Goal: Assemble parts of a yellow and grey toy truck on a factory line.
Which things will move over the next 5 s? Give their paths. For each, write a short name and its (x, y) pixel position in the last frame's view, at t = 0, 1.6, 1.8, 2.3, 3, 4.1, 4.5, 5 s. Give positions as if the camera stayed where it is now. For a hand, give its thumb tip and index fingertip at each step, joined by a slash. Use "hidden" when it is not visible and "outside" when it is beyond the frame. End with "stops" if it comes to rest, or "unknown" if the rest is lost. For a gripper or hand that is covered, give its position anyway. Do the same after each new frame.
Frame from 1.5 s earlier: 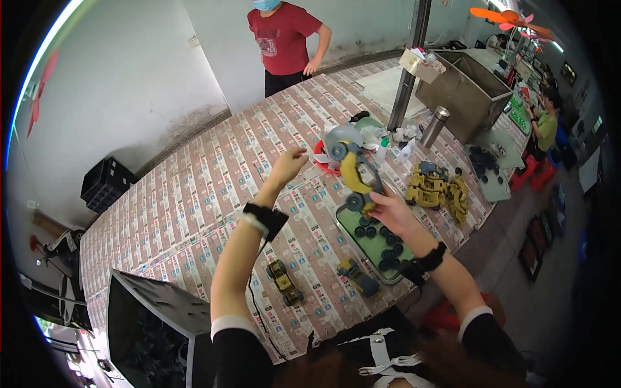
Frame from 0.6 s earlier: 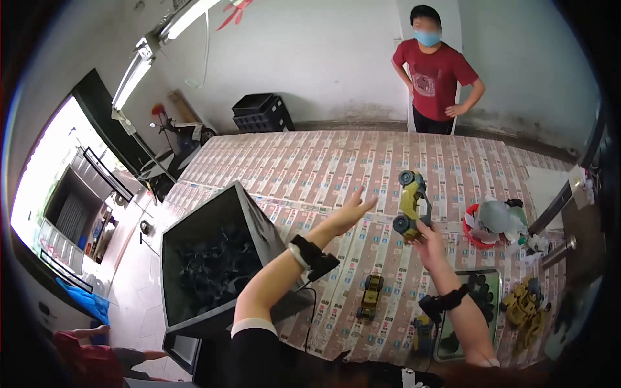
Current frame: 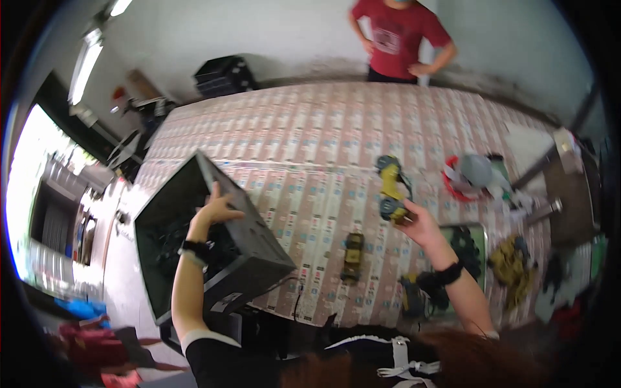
assembled yellow and grey toy truck: (394, 190) (396, 225) stops
grey plastic truck cab shell: hidden hidden hidden hidden (159, 236) (412, 298) (409, 306) (424, 306)
left hand: (225, 209)/(227, 197) (169, 205)/(166, 199) (191, 230)/(184, 229) (206, 236)/(201, 228) (159, 240)/(158, 233) (352, 280)/(383, 282) (396, 293)/(404, 307) (417, 284)/(426, 296)
right hand: (403, 200)/(398, 200) (468, 279)/(479, 270) (465, 285)/(476, 277) (478, 281)/(480, 274) (443, 257)/(443, 250) (407, 294)/(388, 291) (411, 312)/(401, 315) (422, 308)/(417, 310)

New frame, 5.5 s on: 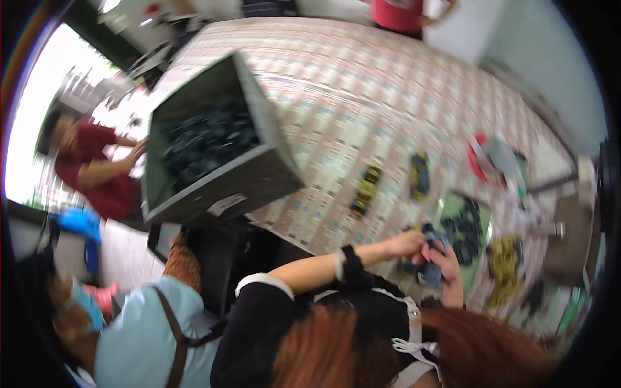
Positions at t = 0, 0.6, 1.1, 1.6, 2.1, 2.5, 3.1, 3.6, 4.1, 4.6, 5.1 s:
assembled yellow and grey toy truck: (419, 176) (419, 176) (419, 176) (419, 176) (419, 176) (419, 176) (419, 176) (419, 176) (419, 176) (420, 154) (421, 145)
yellow toy truck body with wheels: (366, 191) (366, 191) (366, 191) (366, 191) (366, 191) (366, 191) (378, 180) (386, 166) (362, 178) (351, 165) (354, 163)
grey plastic truck cab shell: (433, 252) (441, 268) (420, 230) (426, 187) (449, 246) (448, 261) (476, 241) (467, 185) (424, 180) (425, 163) (424, 151)
left hand: (426, 244)/(425, 258) (389, 210)/(390, 209) (278, 198)/(268, 192) (373, 226)/(374, 221) (360, 222)/(361, 220) (360, 215)/(358, 210) (376, 174)/(375, 161) (363, 155)/(392, 149) (338, 163)/(363, 163) (331, 158)/(353, 162) (335, 156)/(356, 163)
right hand: (430, 251)/(422, 249) (443, 255)/(441, 254) (416, 215)/(421, 199) (431, 198)/(444, 184) (442, 251)/(456, 244) (444, 268)/(455, 262) (468, 247)/(488, 239) (461, 195)/(477, 182) (422, 190)/(437, 185) (434, 166)/(434, 155) (430, 154)/(425, 151)

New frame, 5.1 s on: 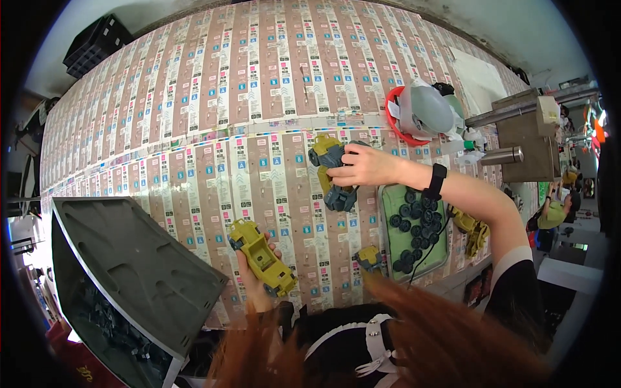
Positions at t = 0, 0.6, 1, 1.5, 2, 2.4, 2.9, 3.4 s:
yellow toy truck body with wheels: (262, 257) (274, 237) (295, 279) (314, 227) (362, 200) (354, 197) (288, 195) (293, 202)
grey plastic truck cab shell: (340, 178) (344, 168) (354, 249) (375, 239) (405, 227) (393, 231) (371, 212) (388, 192)
left hand: (235, 250)/(262, 235) (240, 224)/(277, 212) (295, 250)/(319, 265) (283, 200)/(308, 205) (289, 177)/(305, 155) (289, 178)/(297, 155) (272, 195)/(285, 179) (280, 198)/(281, 176)
right hand: (349, 177)/(341, 179) (346, 181)/(354, 161) (357, 258)/(337, 219) (366, 257)/(368, 220) (389, 241)/(402, 214) (377, 242)/(394, 215) (370, 221)/(378, 198) (404, 178)/(383, 164)

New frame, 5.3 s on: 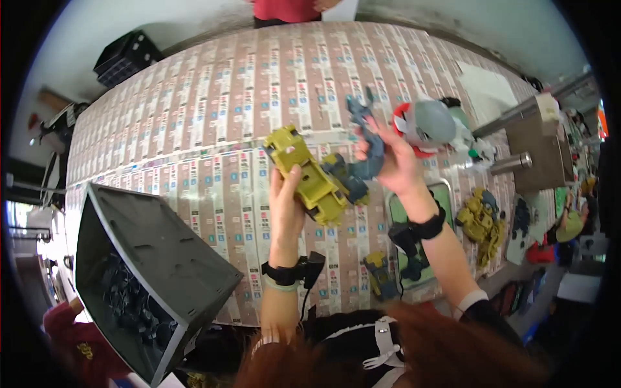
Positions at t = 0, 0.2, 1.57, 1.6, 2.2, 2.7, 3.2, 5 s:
yellow toy truck body with wheels: (307, 177) (301, 176) (318, 191) (317, 192) (329, 202) (301, 190) (326, 149) (318, 148)
grey plastic truck cab shell: (368, 139) (375, 153) (326, 127) (316, 127) (333, 136) (355, 122) (347, 110) (349, 137)
left hand: (289, 169)/(290, 154) (279, 169)/(291, 158) (290, 165)/(311, 159) (287, 165)/(309, 159) (312, 181)/(327, 177) (277, 157)/(308, 143) (313, 129)/(327, 114) (317, 161)/(319, 142)
right hand: (384, 126)/(363, 117) (382, 152)/(379, 132) (334, 151)/(331, 130) (329, 151)/(320, 133) (342, 143)/(345, 128) (353, 140)/(354, 104) (349, 128)/(340, 98) (347, 151)/(346, 121)

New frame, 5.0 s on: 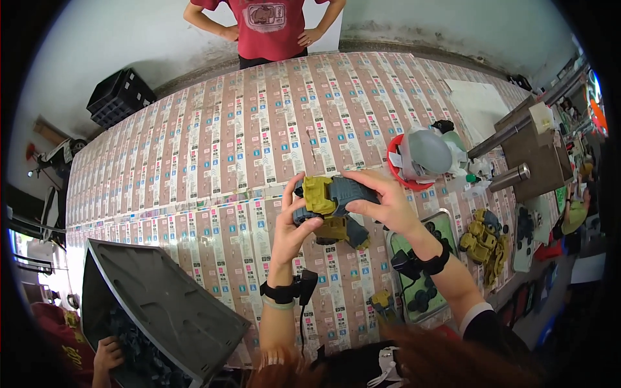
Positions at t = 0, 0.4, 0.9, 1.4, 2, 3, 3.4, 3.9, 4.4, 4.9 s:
yellow toy truck body with wheels: (321, 207) (320, 214) (314, 215) (296, 217) (275, 205) (325, 177) (329, 182) (335, 187) (333, 187) (340, 193)
grey plastic truck cab shell: (351, 194) (347, 204) (340, 205) (307, 188) (280, 187) (291, 180) (294, 187) (312, 202) (324, 202) (332, 205)
left hand: (321, 221)/(321, 200) (314, 224)/(316, 203) (313, 225)/(314, 206) (271, 193)/(281, 182) (240, 194)/(254, 177) (287, 163)/(290, 157) (274, 175)/(293, 163) (297, 175)/(318, 154) (318, 175)/(305, 151) (321, 177)/(329, 173)
right hand: (350, 209)/(347, 176) (343, 219)/(336, 186) (339, 223)/(327, 192) (331, 202)/(323, 170) (310, 213)/(310, 195) (340, 183)/(340, 133) (349, 177)/(340, 129) (352, 176)/(334, 132) (361, 149)/(320, 137) (358, 145)/(326, 156)

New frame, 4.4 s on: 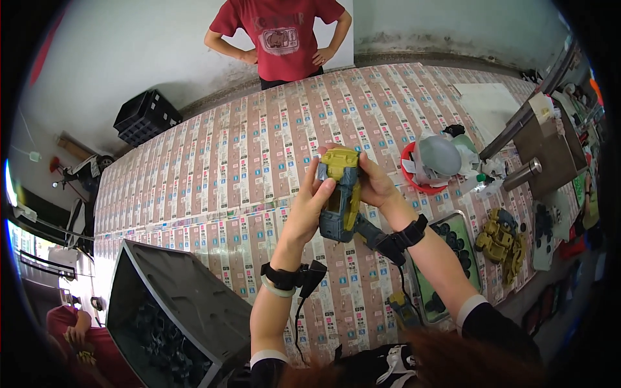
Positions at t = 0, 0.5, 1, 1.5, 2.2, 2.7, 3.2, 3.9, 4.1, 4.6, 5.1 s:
yellow toy truck body with wheels: (343, 189) (351, 195) (337, 195) (337, 204) (322, 217) (341, 230) (347, 235) (347, 216) (349, 218) (350, 232) (345, 224)
grey plastic truck cab shell: (336, 202) (344, 206) (345, 209) (365, 202) (344, 230) (356, 215) (361, 222) (362, 239) (360, 245) (363, 260) (360, 250)
left hand: (329, 179)/(319, 160) (333, 181)/(341, 178) (332, 195)/(312, 176) (338, 207)/(326, 181) (333, 246)/(328, 212) (340, 224)/(336, 207) (350, 227)/(342, 208) (346, 241)/(333, 211) (356, 252)/(312, 201) (368, 263)/(308, 201) (319, 240)/(317, 210)
right hand: (363, 154)/(330, 147) (363, 152)/(337, 164) (352, 196)/(356, 169) (363, 211)/(367, 173) (357, 243)/(352, 213) (367, 223)/(359, 193) (372, 228)/(361, 201) (372, 227)/(362, 200) (369, 236)/(369, 200) (371, 261)/(367, 203) (369, 247)/(381, 214)

